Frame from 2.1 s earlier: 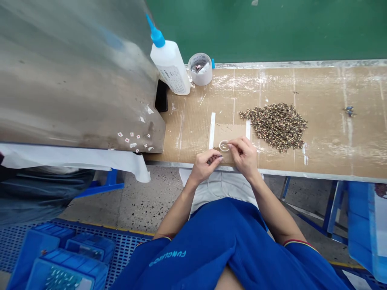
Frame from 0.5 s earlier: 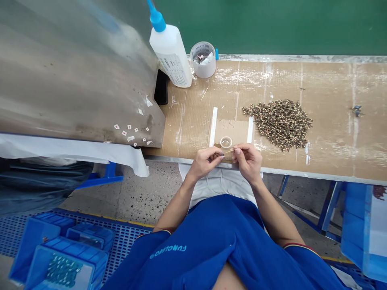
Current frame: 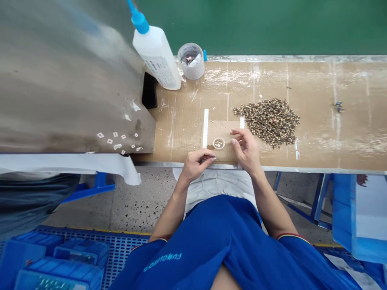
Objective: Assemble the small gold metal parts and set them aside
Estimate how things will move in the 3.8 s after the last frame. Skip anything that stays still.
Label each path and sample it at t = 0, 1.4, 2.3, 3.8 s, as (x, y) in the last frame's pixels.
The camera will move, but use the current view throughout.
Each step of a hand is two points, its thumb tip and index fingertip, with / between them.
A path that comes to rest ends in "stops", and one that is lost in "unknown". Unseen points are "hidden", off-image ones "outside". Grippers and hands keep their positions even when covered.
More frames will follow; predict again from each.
small dark blue piece: (213, 156) (235, 163) stops
small gold metal cap: hidden (250, 154) (240, 162) (238, 160)
left hand: (216, 158)/(214, 159) (233, 163)/(233, 165) stops
right hand: (233, 139)/(230, 133) (250, 154)/(250, 155) (240, 163)/(241, 165) (239, 161)/(240, 165)

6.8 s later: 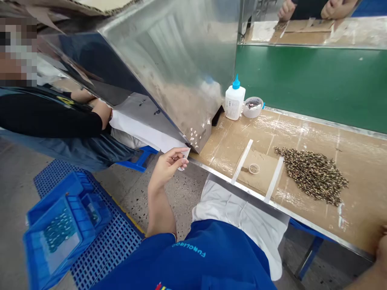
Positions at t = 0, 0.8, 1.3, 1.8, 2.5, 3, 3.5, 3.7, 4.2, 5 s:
left hand: (187, 159)/(188, 151) (233, 135)/(234, 137) (230, 119)/(231, 120) (239, 144)/(242, 145) (248, 177)/(248, 178) (252, 176)/(251, 178) (253, 176)/(248, 179) (254, 176)/(250, 179) stops
right hand: (383, 211)/outside outside outside (374, 209)/(367, 211) (260, 170)/(258, 169) (259, 164)/(255, 166) (273, 173)/(266, 173) (269, 174)/(263, 174) (265, 174)/(258, 175) (264, 166)/(259, 166)

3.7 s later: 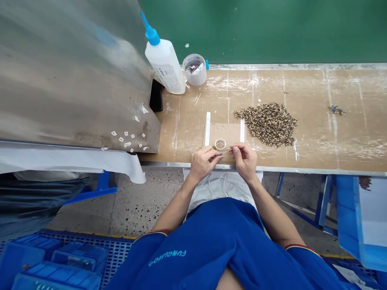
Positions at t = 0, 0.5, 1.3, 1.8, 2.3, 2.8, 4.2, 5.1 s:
thin glue applicator stick: (226, 150) (224, 152) (223, 142) (223, 143) (224, 151) (224, 152) (220, 144) (220, 144)
right hand: (233, 147)/(229, 149) (230, 149)/(225, 152) (226, 141)/(221, 143) (230, 141)/(225, 144) (232, 148)/(228, 149) (230, 150)/(224, 152) (243, 123)/(241, 125) (246, 124)/(243, 126)

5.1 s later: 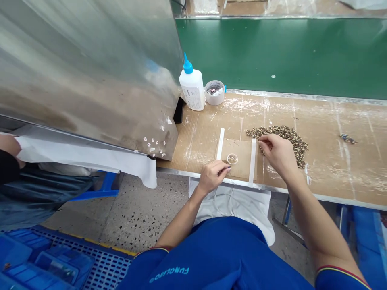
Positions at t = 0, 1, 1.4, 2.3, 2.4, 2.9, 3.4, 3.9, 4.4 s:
small dark blue piece: (229, 168) (231, 171) (232, 174) stops
small gold metal cap: (258, 139) (249, 164) (236, 172) (233, 175) stops
left hand: (230, 168)/(228, 172) (232, 171)/(228, 176) (234, 175)/(229, 177) (234, 177)/(229, 179) (234, 177)/(228, 180) (232, 178)/(226, 182) (232, 178)/(228, 181) stops
right hand: (259, 143)/(256, 144) (249, 166)/(249, 166) (237, 173)/(236, 174) (233, 176)/(233, 178) (233, 176)/(233, 179) (231, 178)/(231, 181) (232, 177)/(232, 179) stops

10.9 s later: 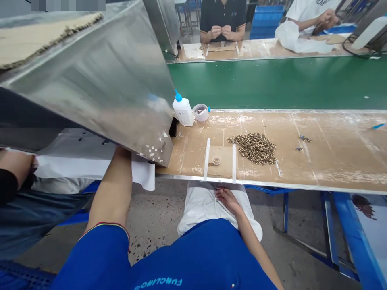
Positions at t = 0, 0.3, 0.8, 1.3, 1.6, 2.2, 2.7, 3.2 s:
right hand: (220, 189)/(217, 192) (229, 198)/(227, 197) (209, 204)/(208, 197) (209, 191)/(209, 193) (219, 178)/(216, 174) (218, 159)/(217, 161) (214, 157)/(218, 162) (224, 157)/(224, 162)

